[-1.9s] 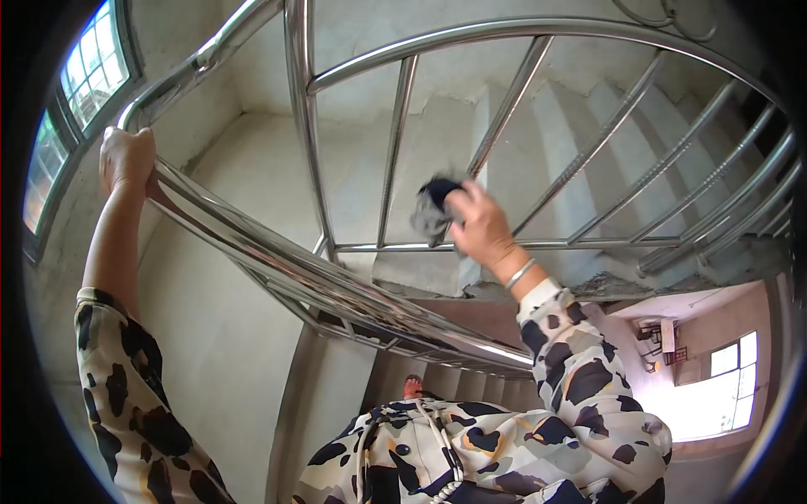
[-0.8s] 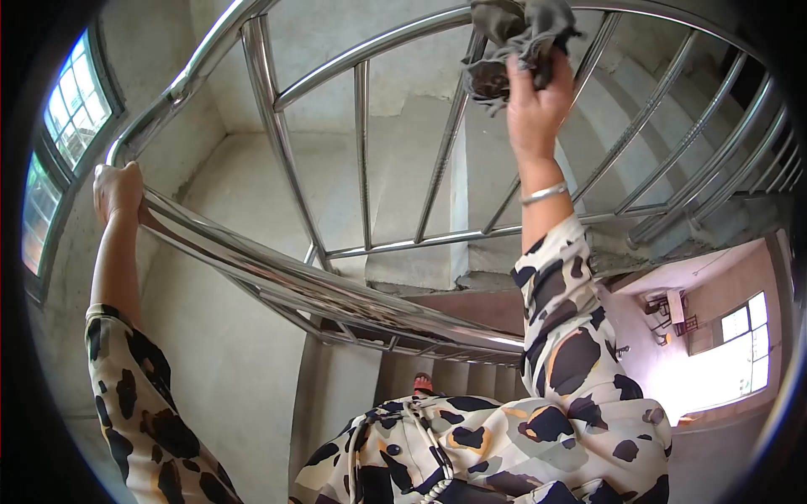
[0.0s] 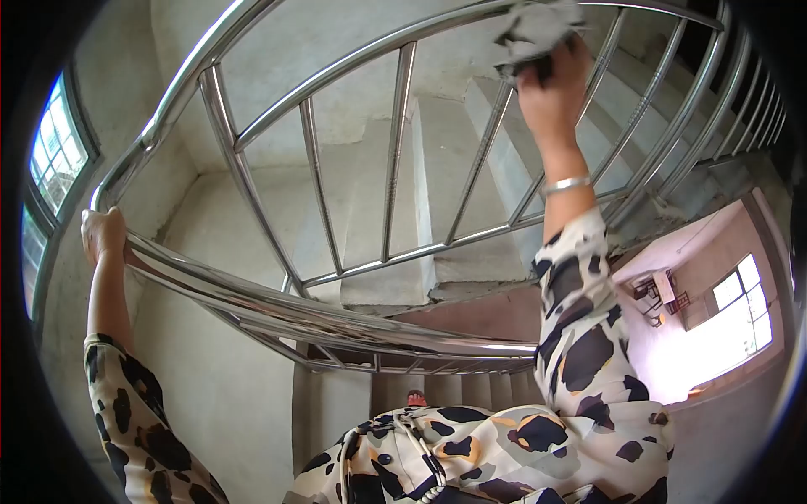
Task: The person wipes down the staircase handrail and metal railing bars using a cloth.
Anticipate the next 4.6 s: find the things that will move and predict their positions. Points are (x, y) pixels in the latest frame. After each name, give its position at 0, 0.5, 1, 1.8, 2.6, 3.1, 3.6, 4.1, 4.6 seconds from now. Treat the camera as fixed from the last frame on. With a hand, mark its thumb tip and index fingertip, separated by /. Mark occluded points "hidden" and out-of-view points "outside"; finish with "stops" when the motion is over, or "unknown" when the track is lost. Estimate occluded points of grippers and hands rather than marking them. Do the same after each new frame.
grey and black cleaning cloth: (540, 40) (443, 243) (594, 51) (640, 96) (588, 190) (670, 42) (708, 55) (623, 199) (598, 195)
left hand: (108, 211)/(93, 217) (107, 212)/(92, 217) (107, 211)/(92, 215) (105, 214)/(90, 215) (103, 220)/(85, 216) (117, 196)/(117, 211) (117, 197)/(111, 207) (135, 195)/(126, 204) (121, 194)/(113, 204)
right hand: (518, 67)/(533, 41) (447, 252)/(446, 242) (601, 55)/(612, 33) (639, 103)/(653, 88) (593, 187)/(599, 172) (681, 25)/(689, 19) (704, 57)/(714, 47) (621, 209)/(632, 200) (593, 202)/(605, 196)

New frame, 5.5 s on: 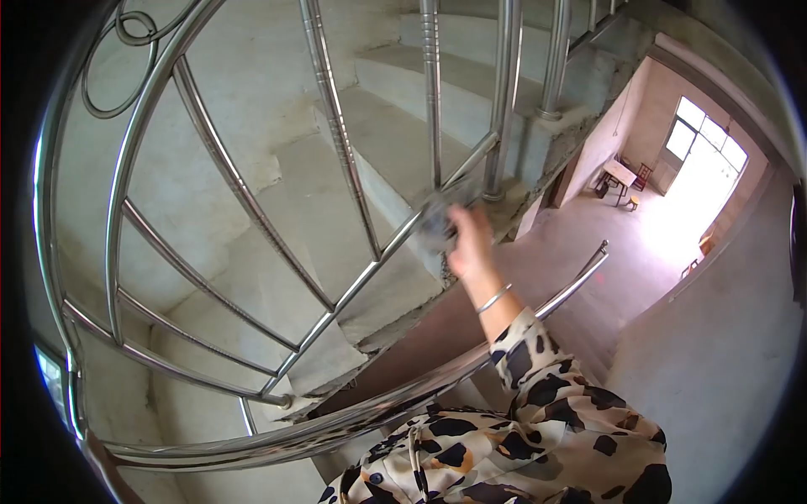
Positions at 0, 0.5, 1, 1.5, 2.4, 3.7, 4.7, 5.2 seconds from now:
grey and black cleaning cloth: (444, 219) (415, 246) (405, 248) (421, 218) (396, 252) (305, 348) (322, 340) (297, 377)
right hand: (455, 206)/(458, 197) (401, 253)/(413, 234) (403, 244)/(402, 240) (408, 231)/(424, 210) (394, 260)/(394, 249) (312, 355)/(303, 337) (324, 335)/(316, 333) (294, 367)/(294, 366)

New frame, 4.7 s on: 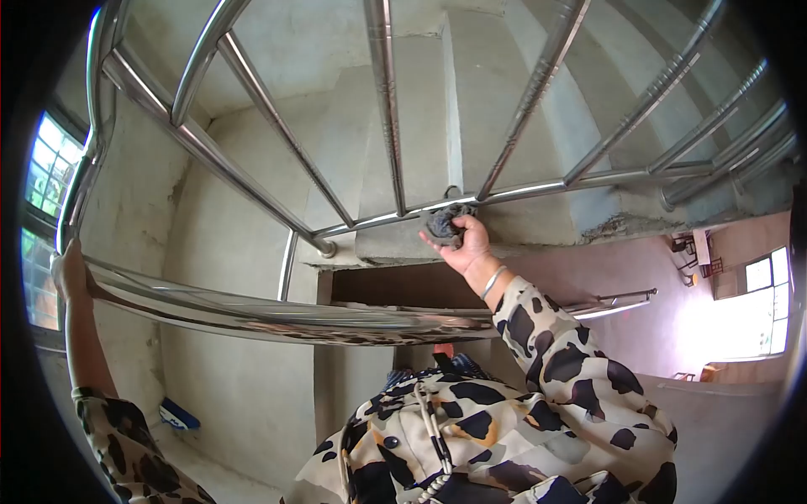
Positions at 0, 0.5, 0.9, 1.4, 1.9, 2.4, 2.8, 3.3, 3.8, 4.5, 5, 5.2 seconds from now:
grey and black cleaning cloth: (446, 223) (380, 243) (441, 178) (414, 224) (361, 225) (334, 248) (323, 227) (367, 255) (258, 123) (265, 138) (400, 137) (406, 228)
right hand: (453, 219)/(442, 212) (384, 231)/(383, 229) (444, 200)/(446, 184) (417, 256)/(413, 236) (361, 237)/(361, 220) (344, 257)/(334, 239) (307, 235)/(313, 234) (373, 261)/(372, 257) (267, 150)/(277, 106) (272, 143)/(274, 113) (378, 138)/(397, 110) (409, 215)/(411, 204)

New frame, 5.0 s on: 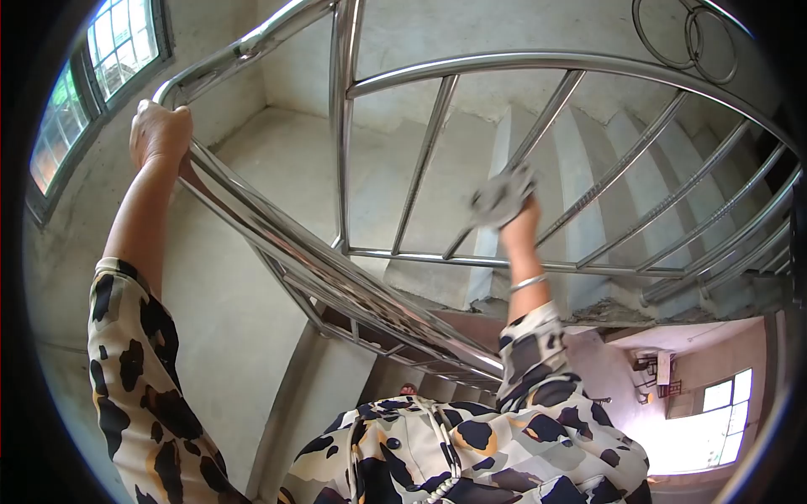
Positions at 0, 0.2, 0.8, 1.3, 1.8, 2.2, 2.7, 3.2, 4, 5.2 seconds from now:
grey and black cleaning cloth: (503, 198) (450, 268) (648, 144) (546, 252) (698, 170) (599, 263) (760, 168) (640, 272) (603, 261) (531, 248)
right hand: (491, 193)/(506, 180) (457, 259)/(459, 251) (644, 138)/(672, 133) (555, 256)/(572, 237) (698, 169)/(717, 174) (603, 265)/(621, 253) (757, 170)/(777, 173) (634, 277)/(658, 269) (590, 260)/(622, 254) (533, 244)/(540, 230)

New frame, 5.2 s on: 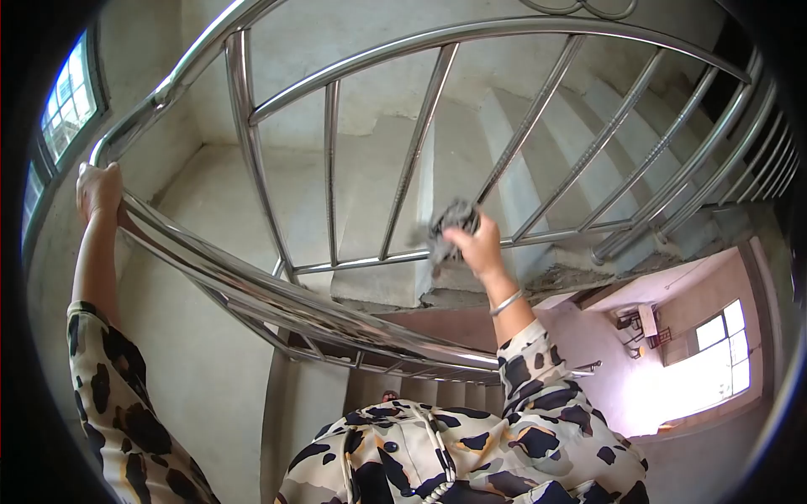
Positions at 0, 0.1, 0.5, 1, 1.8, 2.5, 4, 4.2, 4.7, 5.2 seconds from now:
grey and black cleaning cloth: (450, 231) (448, 156) (404, 205) (384, 259) (340, 239) (284, 151) (273, 280) (261, 318) (308, 274) (317, 321)
left hand: (108, 166)/(91, 171) (108, 166)/(90, 171) (109, 165)/(90, 170) (110, 165)/(93, 171) (112, 168)/(96, 175) (112, 167)/(94, 174) (122, 169)/(108, 174) (121, 164)/(108, 173) (122, 164)/(105, 175) (114, 177)/(113, 184)
right hand: (450, 226)/(456, 211) (444, 165)/(453, 144) (392, 206)/(410, 187) (376, 254)/(383, 247) (326, 250)/(339, 232) (270, 171)/(272, 159) (282, 286)/(281, 281) (275, 321)/(270, 319) (327, 279)/(305, 271) (338, 343)/(315, 323)

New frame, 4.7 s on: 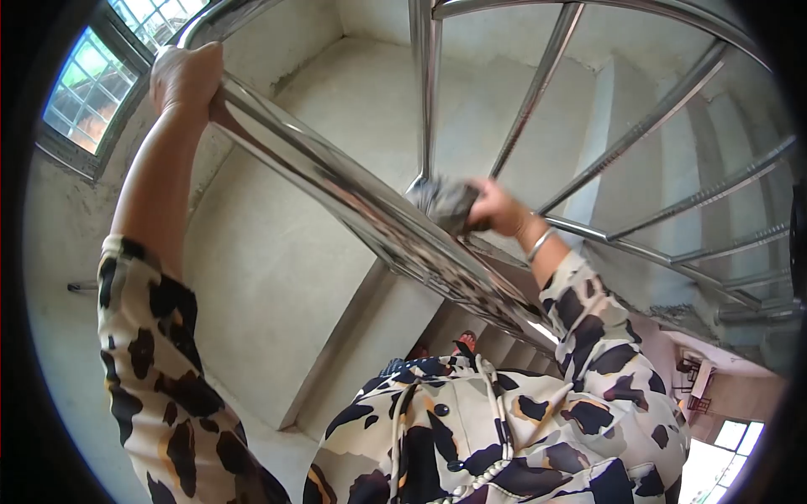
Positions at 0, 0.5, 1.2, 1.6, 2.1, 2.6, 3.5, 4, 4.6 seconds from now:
grey and black cleaning cloth: (445, 205) (436, 287) (317, 217) (310, 205) (169, 57) (222, 144) outside (232, 5) hidden
left hand: (207, 50)/(186, 63) (194, 66)/(196, 72) (224, 247)/(181, 183) (348, 244)/(319, 200) (152, 59)/(138, 56) (196, 142)/(167, 142) outside outside/(233, 3) unknown
right hand: (465, 221)/(442, 200) (449, 316)/(433, 292) (333, 258)/(331, 190) (379, 244)/(353, 178) (442, 303)/(464, 265) stops

